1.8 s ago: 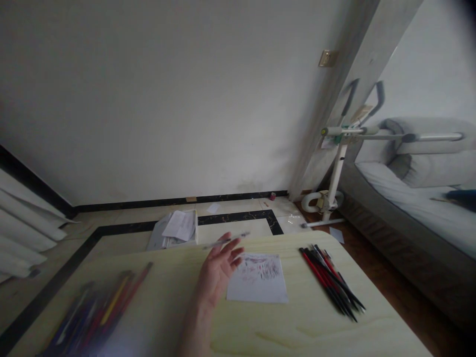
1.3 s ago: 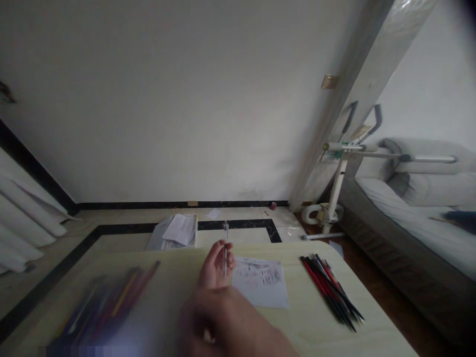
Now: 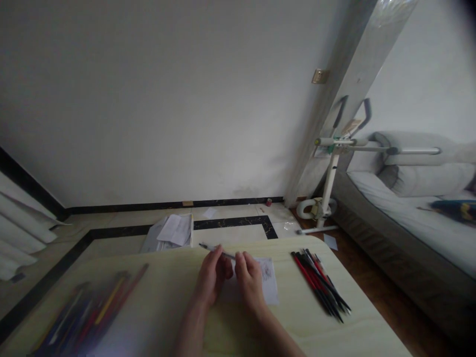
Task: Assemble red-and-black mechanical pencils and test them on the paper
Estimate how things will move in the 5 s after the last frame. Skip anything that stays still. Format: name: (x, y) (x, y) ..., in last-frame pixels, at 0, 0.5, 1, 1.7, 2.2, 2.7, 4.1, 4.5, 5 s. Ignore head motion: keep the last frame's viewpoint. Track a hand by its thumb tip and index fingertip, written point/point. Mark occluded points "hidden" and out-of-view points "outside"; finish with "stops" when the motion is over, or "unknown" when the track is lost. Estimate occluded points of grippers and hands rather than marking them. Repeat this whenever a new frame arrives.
left hand: (222, 248)/(224, 261) (219, 246)/(221, 264) (221, 247)/(223, 268) (219, 245)/(216, 265) (218, 246)/(216, 267) (218, 244)/(217, 266) (217, 245)/(221, 266) (215, 246)/(221, 264) (213, 244)/(217, 257)
right hand: (238, 255)/(240, 271) (240, 251)/(240, 274) (241, 251)/(238, 274) (232, 261)/(230, 276) (234, 260)/(232, 272) (237, 256)/(234, 271) (237, 258)/(234, 265) (235, 258)/(233, 261) (235, 258)/(233, 258)

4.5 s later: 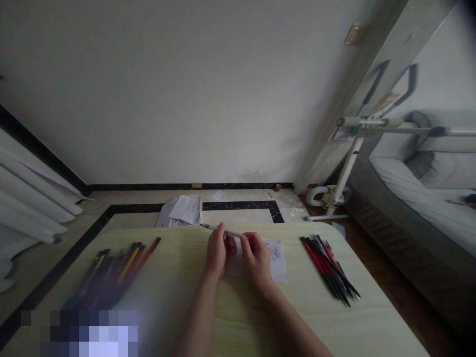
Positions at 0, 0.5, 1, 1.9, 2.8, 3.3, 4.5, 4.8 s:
left hand: (224, 225)/(229, 243) (221, 224)/(225, 236) (224, 226)/(230, 227) (227, 226)/(229, 222) (231, 229)/(229, 222) (232, 228)/(229, 223) (228, 227)/(228, 226) (228, 226)/(227, 226)
right hand: (243, 239)/(241, 241) (243, 238)/(241, 238) (247, 237)/(244, 242) (243, 237)/(243, 237) (249, 235)/(246, 232) (251, 234)/(246, 235) (249, 234)/(246, 242) (247, 236)/(245, 233)

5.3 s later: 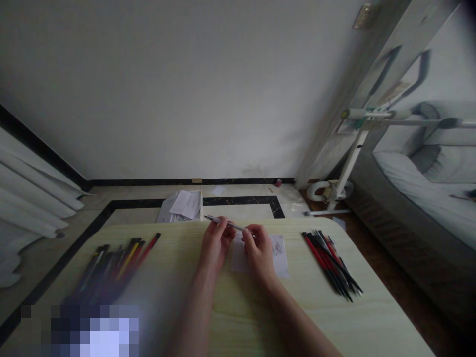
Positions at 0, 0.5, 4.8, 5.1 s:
right hand: (246, 232)/(246, 232) (251, 229)/(247, 244) (248, 230)/(245, 240) (249, 230)/(246, 244)

